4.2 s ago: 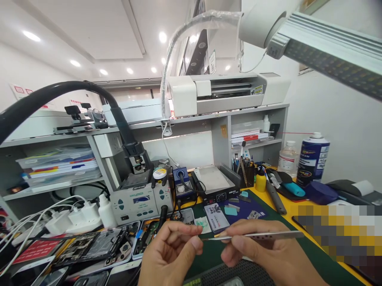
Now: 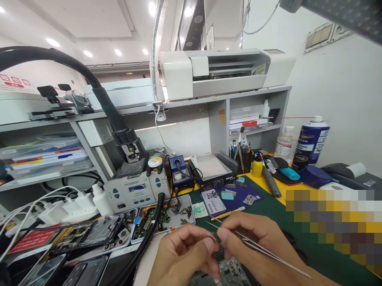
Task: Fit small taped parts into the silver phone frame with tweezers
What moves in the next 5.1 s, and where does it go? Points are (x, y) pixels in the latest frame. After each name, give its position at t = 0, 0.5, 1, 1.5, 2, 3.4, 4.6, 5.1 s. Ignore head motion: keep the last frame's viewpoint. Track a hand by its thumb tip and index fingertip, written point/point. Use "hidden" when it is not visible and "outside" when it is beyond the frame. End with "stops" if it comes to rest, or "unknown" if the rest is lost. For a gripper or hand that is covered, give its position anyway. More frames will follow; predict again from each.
metal tweezers: (258, 246) (251, 235) (248, 240) (236, 235) (229, 254) (235, 215) (234, 218) (235, 219)
small flex cable part: (214, 236) (214, 237) (212, 239) (211, 247) hidden (207, 257) stops
left hand: (217, 239)/(216, 242) (214, 237)/(213, 246) (214, 236)/(214, 249) (190, 219)/(190, 226) (191, 226)/(192, 232) (182, 228)/(184, 236) outside outside
right hand: (219, 233)/(221, 250) (215, 231)/(221, 244) (215, 235)/(216, 247) (216, 241)/(221, 252) (215, 255)/(211, 260) (246, 216)/(247, 218) (242, 220)/(240, 213) (243, 220)/(239, 212)

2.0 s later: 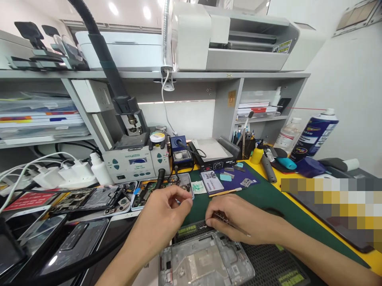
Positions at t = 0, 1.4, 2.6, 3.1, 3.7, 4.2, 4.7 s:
metal tweezers: (230, 223) (233, 194) (232, 196) (233, 196) (234, 196) (239, 196) (246, 197)
left hand: (196, 198)/(195, 203) (185, 199)/(186, 207) (166, 282)/outside (166, 279)/(172, 285) outside (195, 234)/(190, 246) (205, 212)/(207, 219)
right hand: (215, 223)/(211, 228) (243, 195)/(244, 197) (239, 198)/(237, 193) (241, 199)/(237, 192) (239, 197)/(235, 190) (244, 197)/(241, 192) (282, 227)/(279, 228)

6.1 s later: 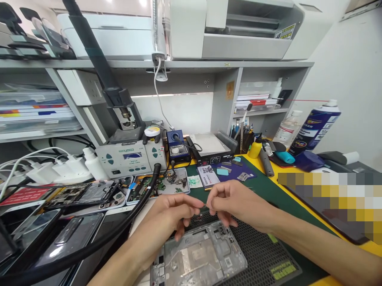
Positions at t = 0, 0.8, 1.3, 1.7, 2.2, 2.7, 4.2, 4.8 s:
small flex cable part: hidden (202, 216) (202, 214) (202, 214) (203, 216) (203, 215) (206, 215) (207, 224)
thin strip of tape: (205, 206) (201, 213) (202, 211) (202, 212) (203, 213) (203, 212) stops
left hand: (197, 211)/(206, 209) (194, 213)/(201, 220) (198, 213)/(201, 221) stops
right hand: (214, 208)/(212, 212) (210, 216)/(209, 222) (209, 216)/(209, 222) (208, 215)/(208, 222) (209, 216)/(210, 222) (210, 217)/(210, 222) (214, 215)/(212, 219) (213, 214)/(211, 216)

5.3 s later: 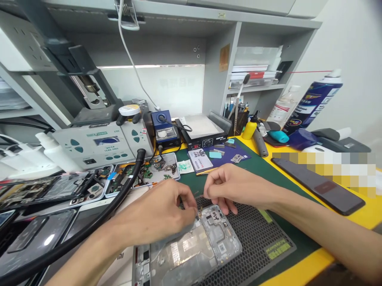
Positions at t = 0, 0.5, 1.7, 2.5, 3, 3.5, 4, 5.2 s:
small flex cable part: (198, 212) (201, 210) (200, 209) (207, 208) (205, 200) (203, 200) (205, 204) (201, 198)
thin strip of tape: (199, 196) (203, 196) (195, 180) (201, 186) (199, 191) (199, 184) (200, 183) hidden
left hand: (194, 213)/(196, 219) (198, 213)/(197, 222) (198, 206)/(209, 223) (204, 201)/(212, 215) (197, 193)/(210, 205) (204, 199)/(204, 205) (207, 203)/(205, 215) (192, 192)/(196, 206)
right hand: (211, 199)/(209, 201) (214, 199)/(210, 200) (205, 209)/(196, 190) (210, 206)/(208, 197) (209, 206)/(206, 200) (210, 201)/(205, 195) (207, 199)/(206, 190) (204, 196)/(209, 204)

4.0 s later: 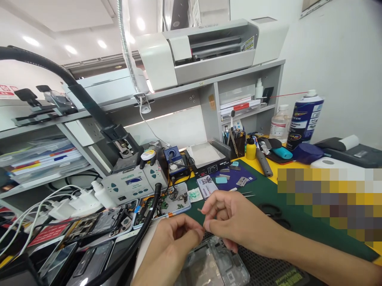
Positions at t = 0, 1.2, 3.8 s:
small flex cable part: (204, 230) (198, 223) (199, 226)
left hand: (205, 228)/(205, 238) (192, 219)/(196, 231) (197, 220)/(199, 234)
right hand: (206, 225)/(205, 217) (199, 222)/(204, 228) (202, 228)/(203, 231)

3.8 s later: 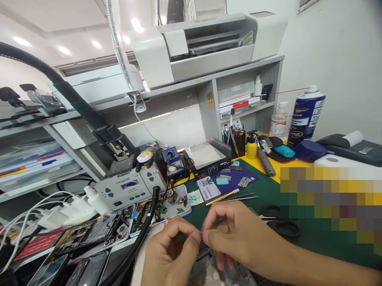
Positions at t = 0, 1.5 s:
small flex cable part: (201, 234) (186, 222)
left hand: (199, 229)/(202, 244) (185, 222)/(189, 230)
right hand: (204, 236)/(205, 240) (255, 207)/(254, 208)

